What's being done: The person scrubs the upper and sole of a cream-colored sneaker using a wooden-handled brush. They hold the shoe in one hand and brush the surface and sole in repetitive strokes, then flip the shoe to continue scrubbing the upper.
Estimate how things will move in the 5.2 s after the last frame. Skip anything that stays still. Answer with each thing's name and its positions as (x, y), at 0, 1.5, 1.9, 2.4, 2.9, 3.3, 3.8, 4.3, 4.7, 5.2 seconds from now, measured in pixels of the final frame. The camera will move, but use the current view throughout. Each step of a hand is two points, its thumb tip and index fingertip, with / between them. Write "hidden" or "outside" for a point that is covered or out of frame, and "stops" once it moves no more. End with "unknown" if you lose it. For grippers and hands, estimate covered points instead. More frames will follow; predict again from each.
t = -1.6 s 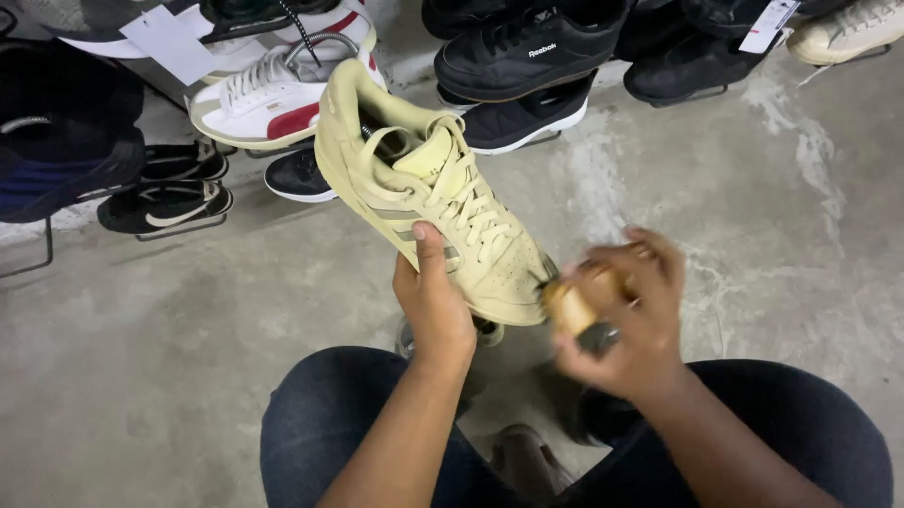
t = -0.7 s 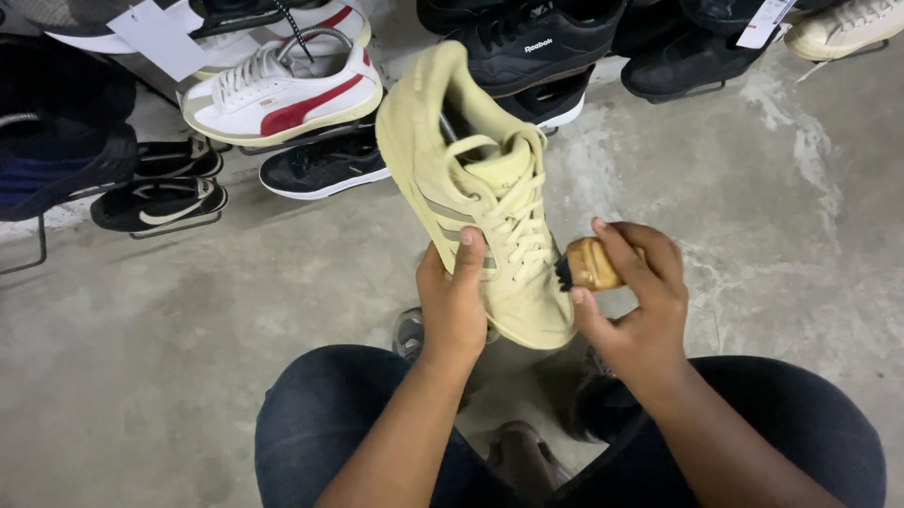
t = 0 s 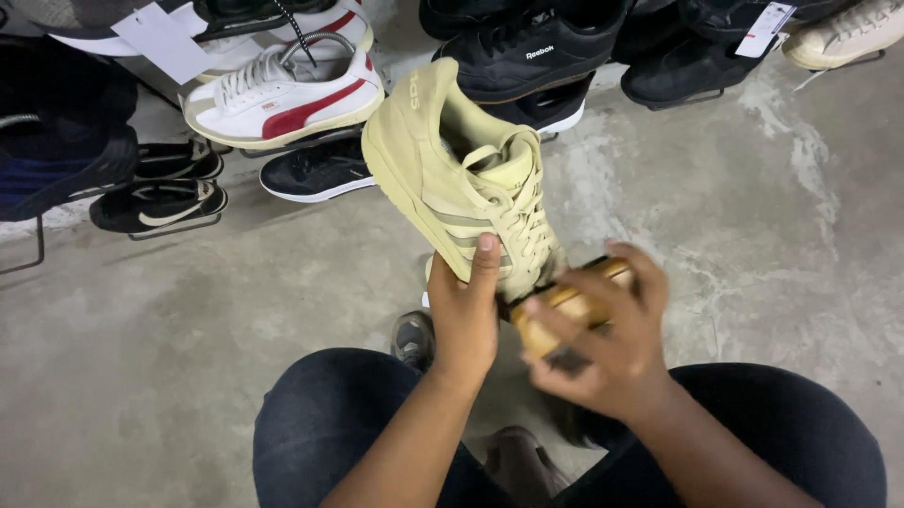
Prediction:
cream Adidas sneaker: (466, 195) (464, 222) (461, 225) (458, 232) (452, 231) (456, 224) (492, 226) (513, 217) (513, 214) (519, 220)
wooden shoe brush: (571, 303) (600, 304) (598, 327) (613, 282) (594, 286) (620, 275) (613, 290) (628, 262) (620, 276) (628, 272)
left hand: (491, 222)/(457, 204) (412, 218)/(459, 185) (407, 221)/(450, 190) (425, 233)/(459, 206) (424, 234)/(444, 214) (416, 217)/(452, 206) (450, 211)/(489, 199) (518, 229)/(506, 209) (521, 242)/(501, 215) (529, 244)/(511, 213)
right hand: (522, 345)/(527, 305) (589, 337)/(599, 273) (548, 390)/(576, 337) (577, 300)/(606, 260) (543, 301)/(574, 293) (585, 302)/(619, 244) (618, 316)/(616, 241) (593, 281)/(622, 228) (581, 298)/(609, 246) (584, 290)/(616, 239)

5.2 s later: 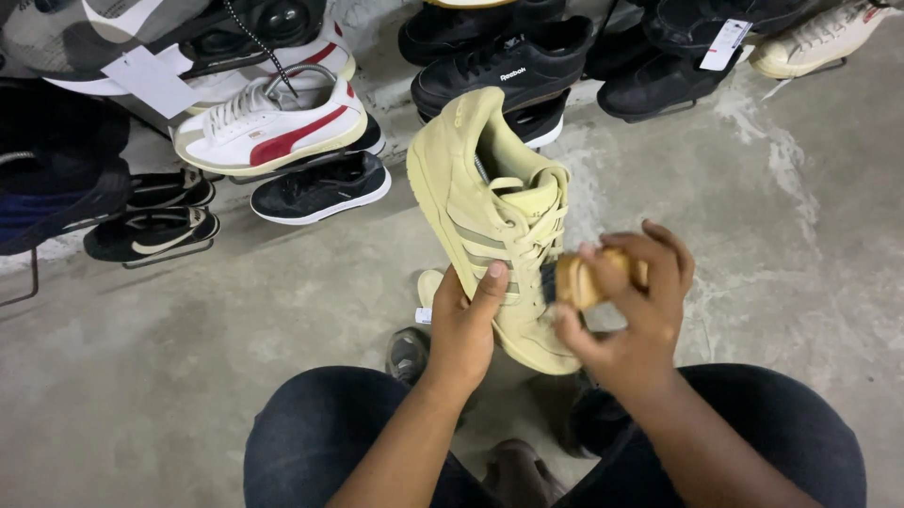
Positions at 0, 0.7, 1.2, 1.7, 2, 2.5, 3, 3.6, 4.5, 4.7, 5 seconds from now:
cream Adidas sneaker: (492, 233) (503, 236) (517, 239) (529, 247) (531, 251) (545, 262) (553, 262) (549, 259) (539, 258) (535, 256) (530, 255)
wooden shoe brush: (593, 278) (607, 264) (602, 274) (612, 283) (631, 273) (667, 246) (666, 262) (668, 255) (663, 257) (638, 266) (621, 261)
left hand: (500, 254)/(485, 226) (507, 259)/(492, 237) (518, 267)/(507, 240) (523, 271)/(517, 251) (529, 279)/(530, 254) (546, 288)/(544, 259) (547, 294)/(543, 270) (547, 296)/(543, 271) (538, 284)/(530, 259) (536, 281)/(534, 261) (535, 275)/(531, 265)
right hand: (554, 297)/(580, 246) (562, 281)/(595, 232) (559, 292)/(589, 248) (555, 312)/(589, 268) (585, 294)/(623, 252) (626, 255)/(668, 213) (622, 281)/(664, 234) (627, 274)/(672, 229) (618, 276)/(661, 230) (587, 286)/(614, 248) (576, 277)/(596, 248)

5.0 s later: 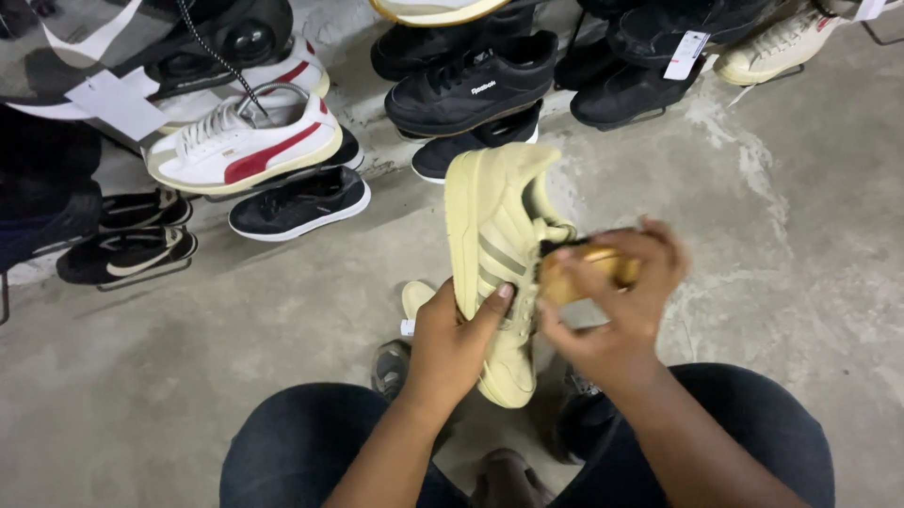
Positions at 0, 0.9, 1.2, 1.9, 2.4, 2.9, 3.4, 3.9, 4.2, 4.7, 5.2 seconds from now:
cream Adidas sneaker: (501, 268) (495, 274) (498, 279) (513, 285) (490, 270) (515, 281) (514, 280) (502, 275) (502, 275) (488, 266) (463, 259)
wooden shoe brush: (588, 271) (586, 274) (607, 256) (597, 265) (570, 289) (612, 260) (613, 262) (609, 255) (608, 257) (561, 285) (554, 284)
left hand: (506, 287)/(505, 277) (495, 284)/(499, 271) (491, 286)/(498, 268) (488, 285)/(512, 260) (468, 259)/(487, 257) (515, 291)/(511, 285) (515, 293)/(517, 271) (507, 283)/(500, 287) (509, 282)/(502, 288) (483, 274)/(491, 255) (464, 260)/(460, 258)
right hand: (546, 288)/(562, 259) (562, 291)/(574, 244) (599, 280)/(602, 226) (589, 290)/(597, 230) (540, 325)/(551, 270) (569, 277)/(605, 234) (568, 285)/(604, 238) (565, 270)/(596, 228) (567, 269)/(595, 230) (518, 311)/(537, 267) (524, 309)/(540, 258)

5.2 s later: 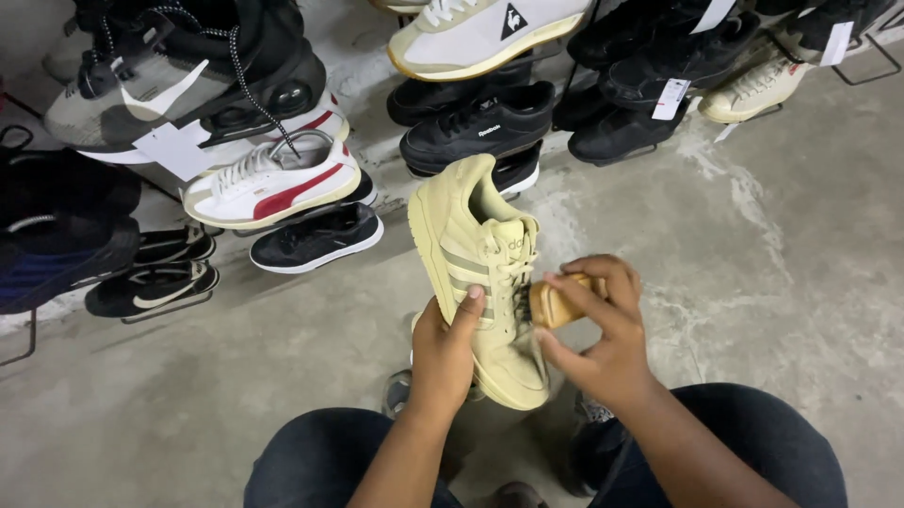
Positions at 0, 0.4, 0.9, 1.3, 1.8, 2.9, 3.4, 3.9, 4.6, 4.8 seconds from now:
cream Adidas sneaker: (477, 279) (466, 272) (491, 276) (530, 283) (554, 283) (547, 346) (533, 344) (537, 345) (526, 344) (523, 351)
wooden shoe brush: (562, 301) (564, 292) (589, 303) (628, 309) (668, 221) (647, 258) (597, 270) (614, 259) (592, 271) (581, 284)
left hand: (479, 279)/(473, 280) (449, 262)/(455, 270) (461, 263)/(503, 267) (496, 273)/(542, 290) (473, 255)/(461, 284) (546, 326)/(557, 328) (534, 321)/(545, 314) (536, 323)/(547, 309) (523, 313)/(544, 322) (520, 315)/(539, 330)
right hand: (535, 325)/(549, 277) (586, 283)/(564, 247) (531, 338)/(541, 261) (563, 335)/(567, 283) (617, 217)/(631, 214) (623, 287)/(637, 222) (556, 298)/(570, 248) (576, 280)/(591, 235) (558, 320)/(568, 262) (550, 331)/(551, 278)

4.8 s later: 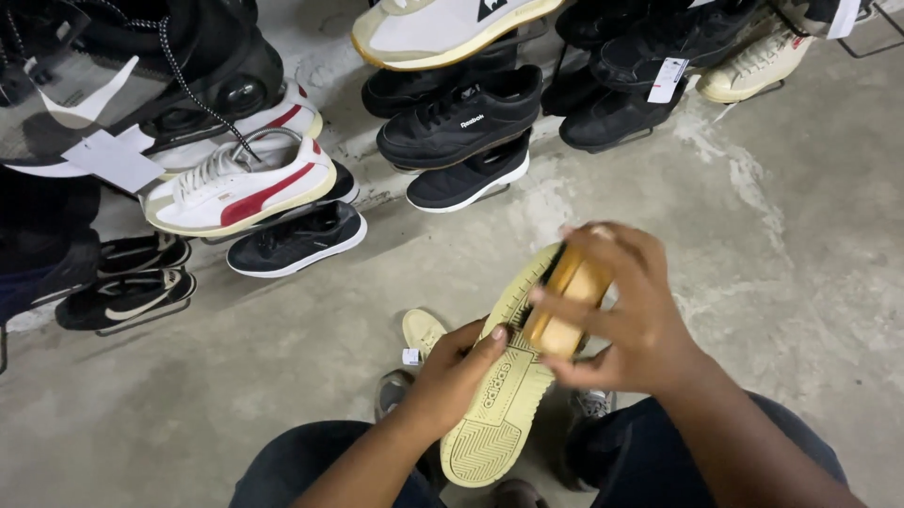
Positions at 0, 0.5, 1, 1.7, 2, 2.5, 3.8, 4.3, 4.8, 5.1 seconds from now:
cream Adidas sneaker: (508, 367) (520, 365) (522, 369) (523, 348) (523, 344) (518, 340) (504, 332) (511, 341) (524, 359) (524, 364)
wooden shoe brush: (568, 296) (582, 273) (601, 260) (607, 256) (620, 250) (616, 263) (585, 280) (563, 295) (589, 279) (590, 280)
left hand: (503, 329)/(526, 341) (515, 338)/(538, 337) (508, 330)/(488, 369) (498, 329)/(511, 350) (495, 328)/(515, 345) (480, 326)/(513, 331) (465, 310)/(498, 332) (472, 316)/(489, 350) (498, 327)/(486, 365) (503, 332)/(509, 365)
right hand: (535, 347)/(534, 292) (546, 308)/(564, 247) (560, 280)/(584, 223) (550, 283)/(594, 225) (570, 266)/(610, 215) (571, 287)/(599, 235) (539, 306)/(569, 247) (517, 322)/(543, 265) (540, 303)/(569, 251) (542, 302)/(570, 257)

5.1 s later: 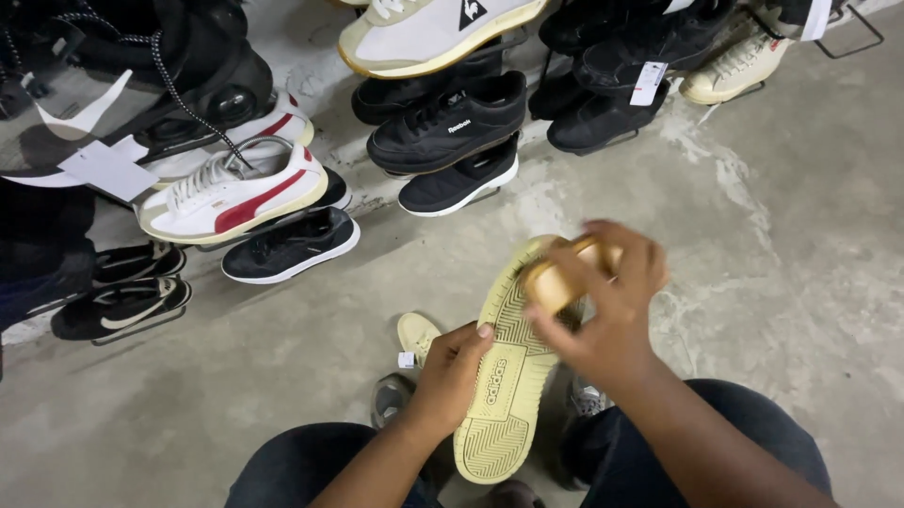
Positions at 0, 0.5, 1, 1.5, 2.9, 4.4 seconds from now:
cream Adidas sneaker: (511, 358) (516, 358) (526, 364) (515, 362) (505, 341) (492, 326)
wooden shoe brush: (571, 274) (569, 263) (546, 278) (537, 285) (561, 250) (567, 247)
left hand: (491, 327)/(497, 360) (496, 328)/(494, 363) (524, 354)/(537, 307) (506, 339)/(528, 323) (492, 332)/(510, 309) (479, 323)/(487, 293)
right hand: (525, 296)/(551, 252) (528, 290)/(548, 235) (507, 305)/(523, 245) (512, 325)/(505, 272) (540, 280)/(551, 223) (555, 268)/(571, 215)

